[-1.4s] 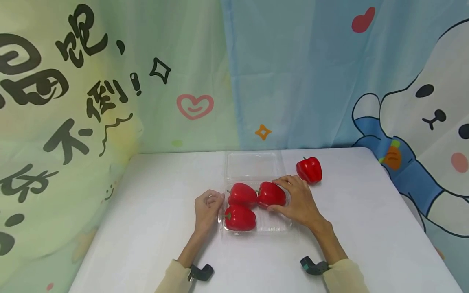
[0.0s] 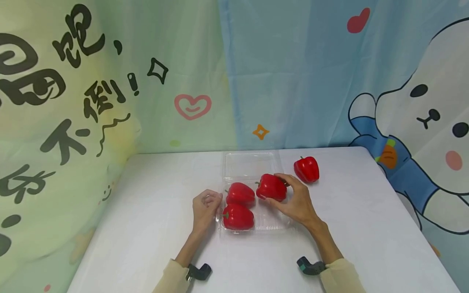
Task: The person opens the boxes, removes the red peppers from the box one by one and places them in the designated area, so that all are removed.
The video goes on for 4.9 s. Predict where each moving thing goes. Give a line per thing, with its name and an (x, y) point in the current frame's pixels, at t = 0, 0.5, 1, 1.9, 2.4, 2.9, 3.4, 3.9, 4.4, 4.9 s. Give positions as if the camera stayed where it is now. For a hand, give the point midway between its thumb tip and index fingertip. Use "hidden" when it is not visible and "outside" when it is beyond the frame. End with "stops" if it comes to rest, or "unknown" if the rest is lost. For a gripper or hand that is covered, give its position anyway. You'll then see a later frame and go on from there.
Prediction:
red bell pepper: (272, 188) (274, 186) (275, 185) (281, 182) (285, 181) (288, 178) (296, 176) (303, 175) (309, 172) (321, 167)
right hand: (276, 187) (277, 184) (279, 183) (285, 180) (290, 178) (293, 176) (301, 173) (308, 172) (314, 168) (326, 163)

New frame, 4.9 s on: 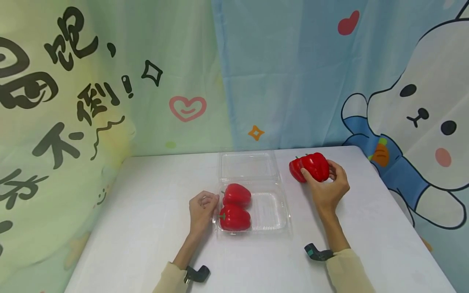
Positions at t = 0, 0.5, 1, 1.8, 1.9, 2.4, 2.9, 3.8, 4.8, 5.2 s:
red bell pepper: (316, 167) (324, 166) (329, 165) (330, 165) (330, 166) (327, 167) stops
right hand: (321, 163) (328, 162) (335, 160) (336, 162) (336, 162) (334, 164) (333, 164) (332, 163) (324, 154) (299, 165)

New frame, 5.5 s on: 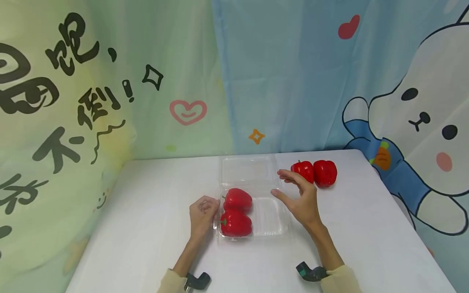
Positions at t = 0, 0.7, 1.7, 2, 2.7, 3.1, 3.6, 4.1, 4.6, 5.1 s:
red bell pepper: (236, 224) (236, 224) (236, 224) (236, 223) (237, 222) (238, 221) (240, 218) (243, 216) (248, 211) (254, 208)
right hand: (282, 180) (248, 209) (242, 220) (242, 221) (243, 219) (244, 217) (245, 215) (247, 213) (252, 208) (257, 205)

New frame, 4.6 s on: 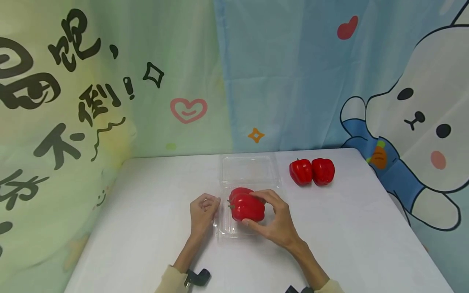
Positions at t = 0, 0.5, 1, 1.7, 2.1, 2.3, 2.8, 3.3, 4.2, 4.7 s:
red bell pepper: (248, 208) (254, 205) (260, 201) (271, 195) (279, 191) (284, 190) (293, 189) (300, 191) (310, 194) (309, 198)
right hand: (252, 205) (257, 202) (264, 198) (276, 191) (286, 188) (291, 187) (301, 185) (308, 185) (317, 190) (317, 194)

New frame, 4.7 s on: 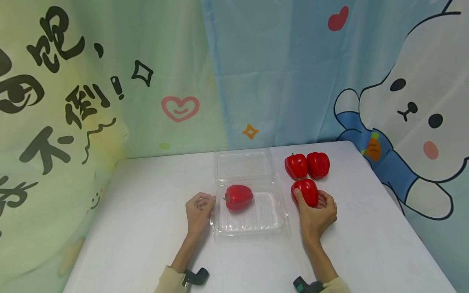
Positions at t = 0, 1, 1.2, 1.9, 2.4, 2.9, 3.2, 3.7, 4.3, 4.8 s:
right hand: (313, 189) (309, 191) (310, 191) (299, 179) (264, 188) (253, 191) (250, 191) (246, 193) stops

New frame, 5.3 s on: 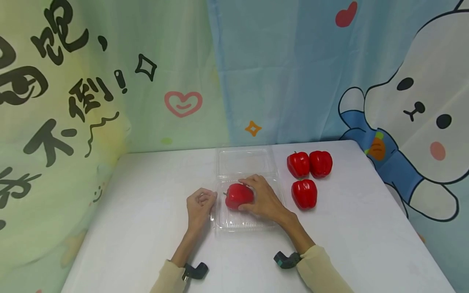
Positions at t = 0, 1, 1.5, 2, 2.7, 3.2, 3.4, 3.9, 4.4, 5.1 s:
red bell pepper: (240, 196) (242, 194) (242, 194) (243, 193) (244, 191) (247, 188) (250, 187) (255, 187) (255, 187) (271, 184)
right hand: (245, 193) (247, 193) (246, 194) (246, 191) (248, 190) (252, 187) (255, 186) (259, 185) (260, 185) (274, 184)

